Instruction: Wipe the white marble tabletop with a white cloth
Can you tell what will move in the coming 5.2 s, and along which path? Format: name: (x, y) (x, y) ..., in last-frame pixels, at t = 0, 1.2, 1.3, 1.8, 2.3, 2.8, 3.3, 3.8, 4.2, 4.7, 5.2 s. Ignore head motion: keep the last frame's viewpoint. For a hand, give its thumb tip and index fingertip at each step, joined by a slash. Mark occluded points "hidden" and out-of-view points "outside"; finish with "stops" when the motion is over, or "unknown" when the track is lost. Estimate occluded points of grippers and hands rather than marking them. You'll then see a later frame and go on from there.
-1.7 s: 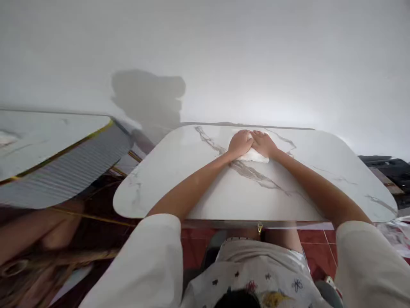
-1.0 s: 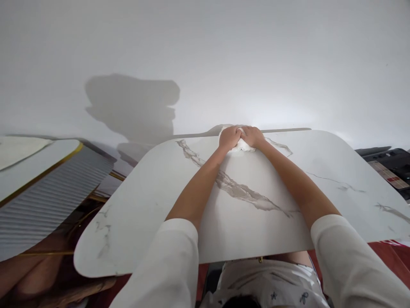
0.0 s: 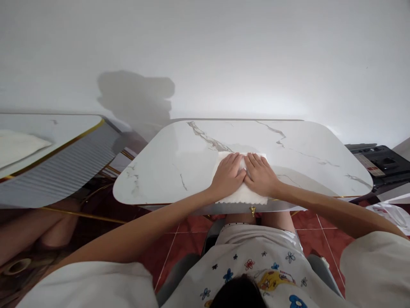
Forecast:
white cloth with scalloped edges: (243, 178) (247, 126) (248, 126) (247, 144) (259, 187) (261, 140) (258, 126) (259, 138) (262, 180) (270, 159) (260, 127)
left hand: (241, 169)/(245, 157) (246, 117)/(248, 122) (246, 118)/(249, 122) (247, 137)/(249, 133) (261, 179)/(262, 163) (261, 132)/(265, 129) (258, 117)/(260, 121) (259, 131)/(259, 125) (266, 168)/(263, 153) (272, 146)/(273, 142) (262, 119)/(264, 121)
right hand: (244, 173)/(243, 157) (248, 119)/(248, 119) (248, 121)/(248, 119) (249, 140)/(249, 130) (263, 182)/(259, 164) (263, 136)/(262, 128) (260, 119)/(258, 119) (261, 134)/(260, 126) (265, 172)/(258, 155) (276, 148)/(273, 139) (266, 121)/(264, 119)

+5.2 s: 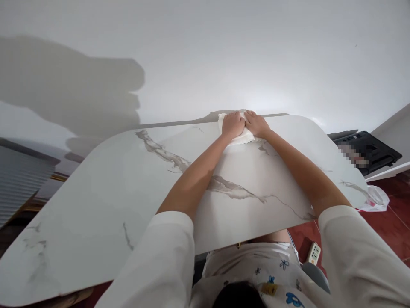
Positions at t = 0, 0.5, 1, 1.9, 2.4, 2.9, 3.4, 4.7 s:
white cloth with scalloped edges: (240, 127) (242, 127) (250, 165) (258, 147) (250, 126) (252, 136) (257, 203) (267, 125)
left hand: (240, 118)/(243, 119) (241, 118)/(244, 119) (248, 155)/(251, 145) (256, 136)/(259, 136) (249, 115)/(251, 119) (249, 126)/(253, 125) (252, 193)/(252, 172) (267, 115)/(267, 118)
right hand: (245, 120)/(243, 117) (246, 120)/(244, 116) (252, 159)/(249, 144) (260, 139)/(257, 129) (252, 117)/(251, 118) (253, 129)/(251, 119) (260, 194)/(252, 172) (269, 118)/(264, 115)

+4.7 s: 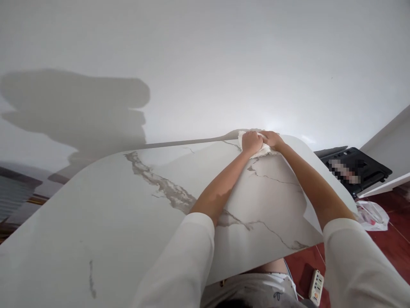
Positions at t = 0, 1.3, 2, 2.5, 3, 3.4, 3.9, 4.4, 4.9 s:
white cloth with scalloped edges: (258, 145) (295, 223) (267, 149) (264, 143) (269, 173) (286, 230) (285, 183) (274, 146) (273, 142)
left hand: (258, 136)/(258, 138) (297, 213)/(285, 189) (267, 140)/(267, 137) (264, 136)/(267, 135) (267, 167)/(269, 158) (286, 221)/(276, 192) (287, 175)/(284, 164) (276, 139)/(277, 135) (274, 136)/(277, 134)
right hand: (260, 138)/(256, 135) (295, 210)/(283, 187) (269, 142)/(264, 135) (268, 138)/(264, 133) (268, 166)/(263, 154) (287, 217)/(274, 194) (287, 175)/(281, 162) (277, 139)/(272, 133) (277, 136)/(274, 130)

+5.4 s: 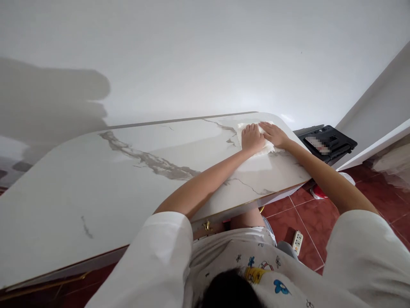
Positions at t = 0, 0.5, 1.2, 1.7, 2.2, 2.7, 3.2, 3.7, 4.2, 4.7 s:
white cloth with scalloped edges: (259, 139) (282, 175) (273, 131) (254, 119) (257, 134) (259, 178) (221, 158) (210, 126) (198, 130) (202, 163)
left hand: (259, 133)/(261, 127) (283, 165)/(280, 151) (275, 123)/(274, 118) (257, 112)/(257, 110) (259, 128)/(259, 122) (258, 173)/(258, 156) (217, 151)/(222, 140) (210, 119)/(214, 116) (194, 123)/(201, 117) (197, 159)/(201, 145)
right hand: (261, 133)/(257, 124) (284, 163)/(275, 149) (276, 123)/(270, 117) (258, 112)/(254, 109) (261, 126)/(255, 120) (263, 171)/(257, 154) (223, 149)/(221, 137) (215, 119)/(213, 114) (199, 124)/(200, 117) (203, 157)/(202, 143)

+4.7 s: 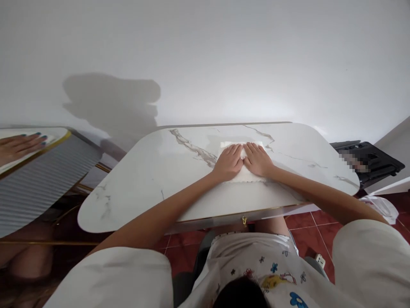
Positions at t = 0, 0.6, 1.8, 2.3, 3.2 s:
white cloth with scalloped edges: (243, 163) (218, 185) (193, 144) (195, 183) (182, 152)
left hand: (241, 158)/(243, 146) (217, 177)/(218, 161) (192, 139)/(198, 136) (192, 176)/(194, 162) (176, 144)/(182, 136)
right hand: (245, 157)/(244, 145) (220, 179)/(222, 161) (194, 139)/(196, 129) (194, 180)/(198, 161) (178, 147)/(186, 136)

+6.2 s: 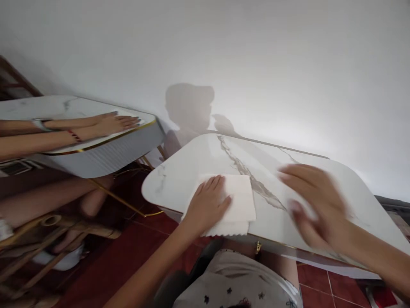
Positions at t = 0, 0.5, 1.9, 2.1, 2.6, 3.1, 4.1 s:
white cloth with scalloped edges: (224, 204) (208, 169) (175, 173) (165, 187) (199, 181) (222, 149) (209, 165)
left hand: (229, 193)/(226, 177) (207, 157)/(212, 151) (174, 161)/(185, 154) (165, 174)/(176, 164) (200, 169)/(205, 161) (221, 141)/(227, 138) (210, 155)/(216, 149)
right hand: (282, 192)/(260, 176) (212, 159)/(212, 155) (171, 166)/(185, 154) (160, 181)/(177, 164) (202, 172)/(207, 162) (223, 142)/(226, 138) (210, 159)/(217, 150)

